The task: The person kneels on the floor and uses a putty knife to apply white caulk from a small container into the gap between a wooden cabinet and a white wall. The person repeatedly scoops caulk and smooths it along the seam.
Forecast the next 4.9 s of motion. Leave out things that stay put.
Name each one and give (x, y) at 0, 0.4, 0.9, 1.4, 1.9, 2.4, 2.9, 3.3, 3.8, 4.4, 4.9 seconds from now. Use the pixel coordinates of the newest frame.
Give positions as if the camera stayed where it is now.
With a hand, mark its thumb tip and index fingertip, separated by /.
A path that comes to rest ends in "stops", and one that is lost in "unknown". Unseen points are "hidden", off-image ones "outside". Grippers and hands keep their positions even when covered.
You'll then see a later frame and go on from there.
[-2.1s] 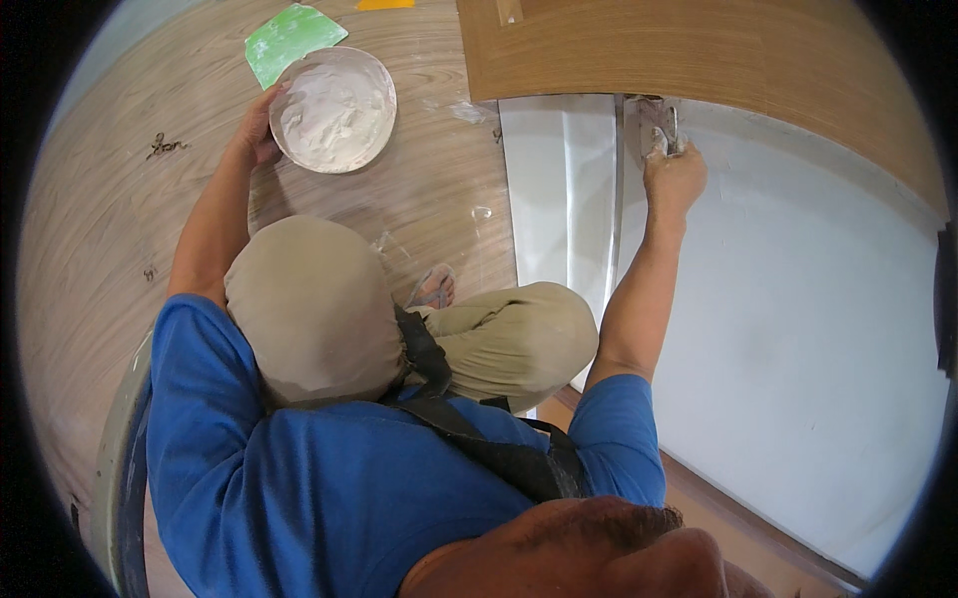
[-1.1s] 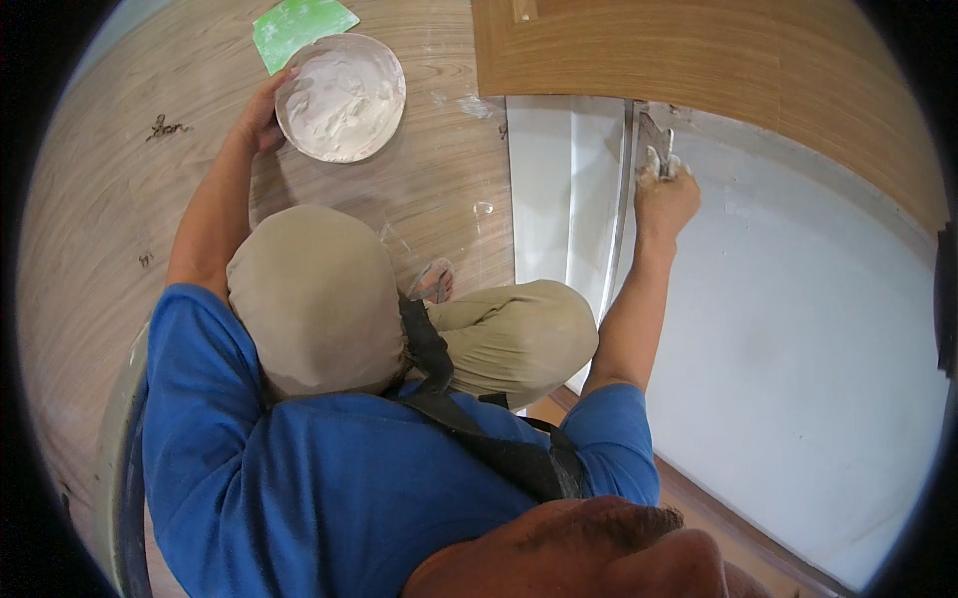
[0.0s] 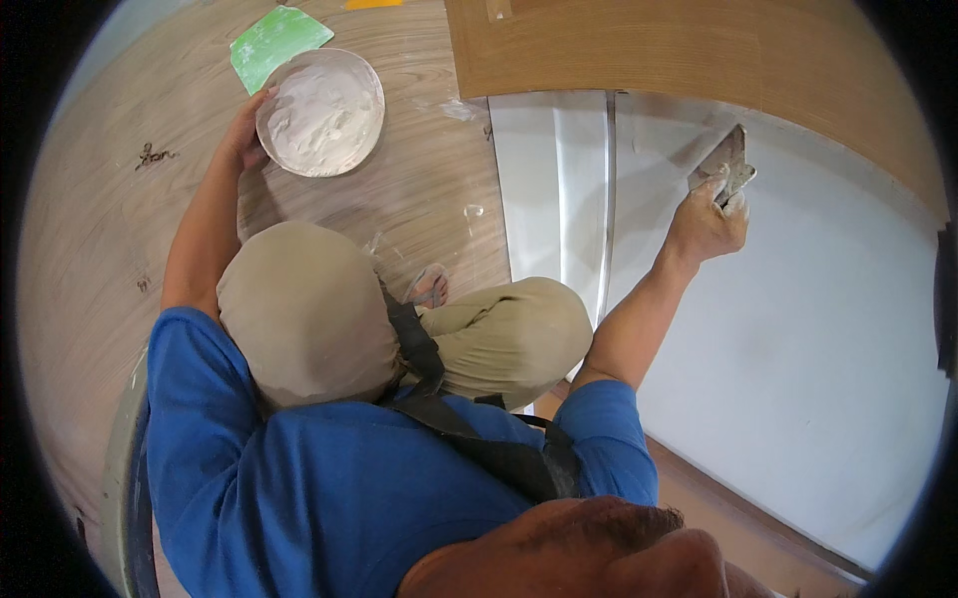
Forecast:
metal putty knife: (724, 164) (622, 130) (678, 137) (666, 152) (652, 127) (662, 129) (695, 165) (634, 132) (641, 130) (749, 164) (792, 207)
right hand: (709, 167)/(708, 182) (626, 152)/(632, 159) (682, 162)/(687, 166) (669, 164)/(682, 177) (656, 139)/(670, 149) (669, 149)/(681, 152) (692, 177)/(699, 188) (631, 147)/(641, 157) (646, 150)/(654, 158) (743, 175)/(749, 189) (778, 210)/(779, 224)

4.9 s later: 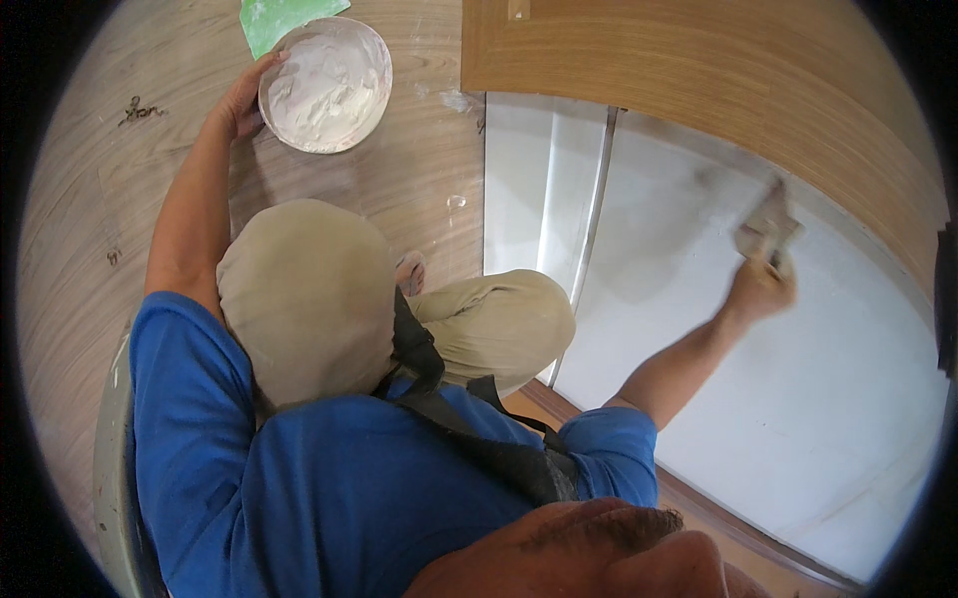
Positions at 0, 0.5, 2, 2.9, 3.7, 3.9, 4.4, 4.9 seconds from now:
metal putty knife: (769, 224) (633, 143) (629, 168) (692, 162) (639, 141) (640, 138) (684, 176) (643, 140)
right hand: (757, 226)/(755, 238) (630, 157)/(638, 167) (639, 181)/(644, 188) (684, 178)/(688, 191) (639, 150)/(651, 162) (643, 151)/(654, 160) (679, 180)/(688, 191) (641, 149)/(652, 159)

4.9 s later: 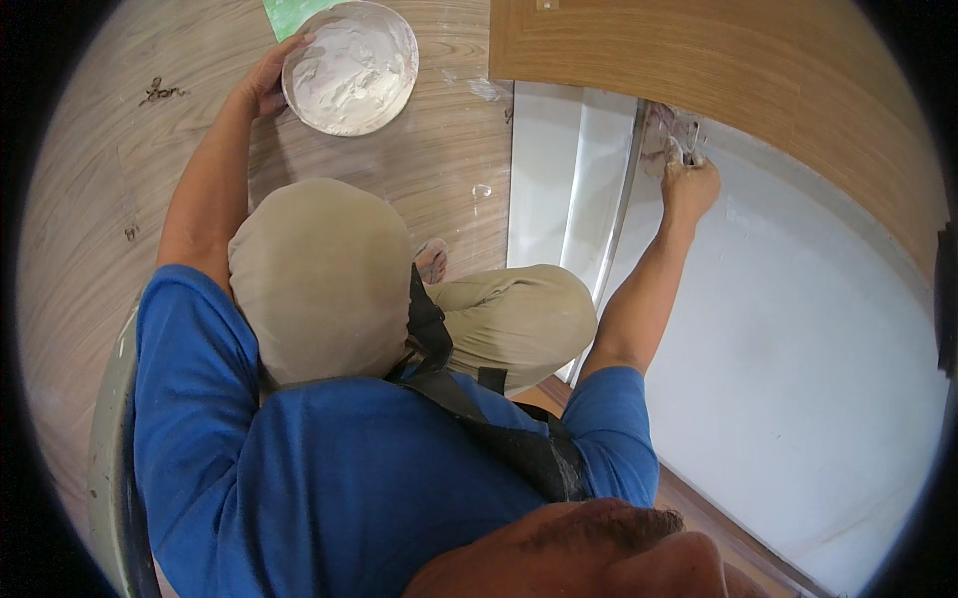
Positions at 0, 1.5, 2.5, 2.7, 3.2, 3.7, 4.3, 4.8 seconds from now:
metal putty knife: (674, 138) (677, 142) (747, 173) (770, 181) (832, 244) (548, 125) (414, 109) (459, 147)
right hand: (671, 147)/(682, 157) (677, 150)/(685, 157) (746, 177)/(745, 199) (768, 184)/(768, 199) (832, 239)/(827, 261) (566, 130)/(563, 140) (427, 109)/(422, 112) (465, 140)/(472, 139)

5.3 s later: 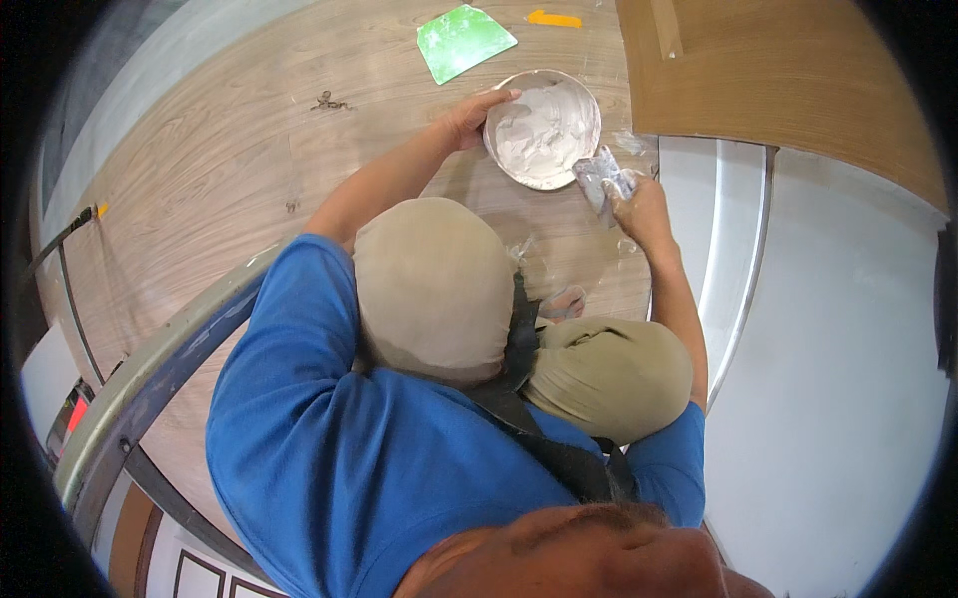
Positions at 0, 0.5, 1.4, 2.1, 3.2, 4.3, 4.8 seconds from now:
metal putty knife: (605, 179) (613, 171) (789, 208) (800, 190) (792, 192) (844, 227) (800, 200)
left hand: (518, 92)/(525, 99) (524, 96)/(529, 101) (498, 96)/(510, 112) stops
right hand: (609, 185)/(616, 184) (621, 195)/(624, 189) (783, 227)/(788, 240) (800, 208)/(810, 219) (790, 215)/(798, 224) (831, 243)/(833, 257) (802, 218)/(806, 230)

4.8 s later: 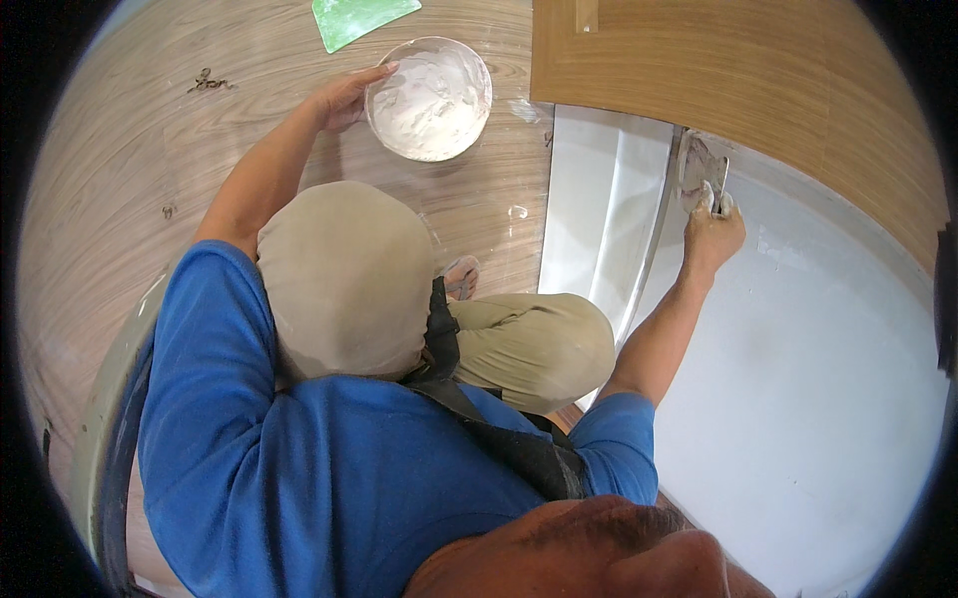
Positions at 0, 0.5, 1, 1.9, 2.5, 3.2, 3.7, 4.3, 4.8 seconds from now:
metal putty knife: (704, 170) (704, 163) (708, 165) (753, 208) (704, 166) (713, 173) (697, 165) (709, 180) (698, 163)
right hand: (706, 187)/(709, 196) (705, 177)/(713, 188) (708, 184)/(716, 193) (751, 220)/(753, 225) (703, 178)/(710, 190) (715, 187)/(720, 193) (699, 177)/(704, 188) (712, 191)/(718, 200) (697, 172)/(703, 184)

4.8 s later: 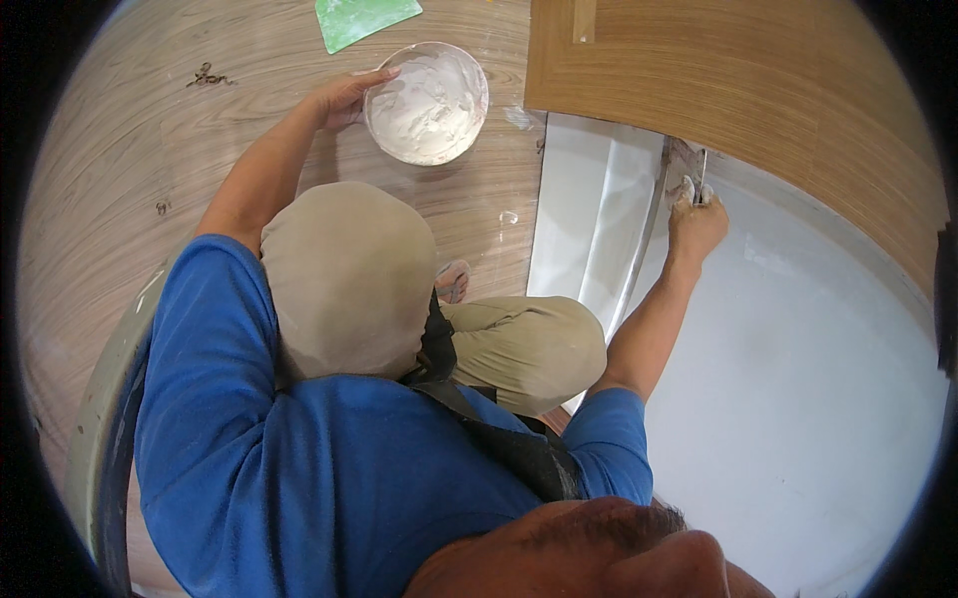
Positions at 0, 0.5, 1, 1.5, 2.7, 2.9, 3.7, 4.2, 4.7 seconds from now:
metal putty knife: (689, 172) (684, 171) (704, 181) (739, 199) (848, 265) (878, 327) (504, 154) (475, 159) (521, 185)
right hand: (687, 181)/(693, 193) (682, 186)/(689, 195) (695, 197)/(698, 205) (730, 213)/(730, 224) (845, 276)/(838, 290) (874, 322)/(860, 340) (516, 162)/(515, 161) (487, 166)/(484, 168) (537, 183)/(539, 187)

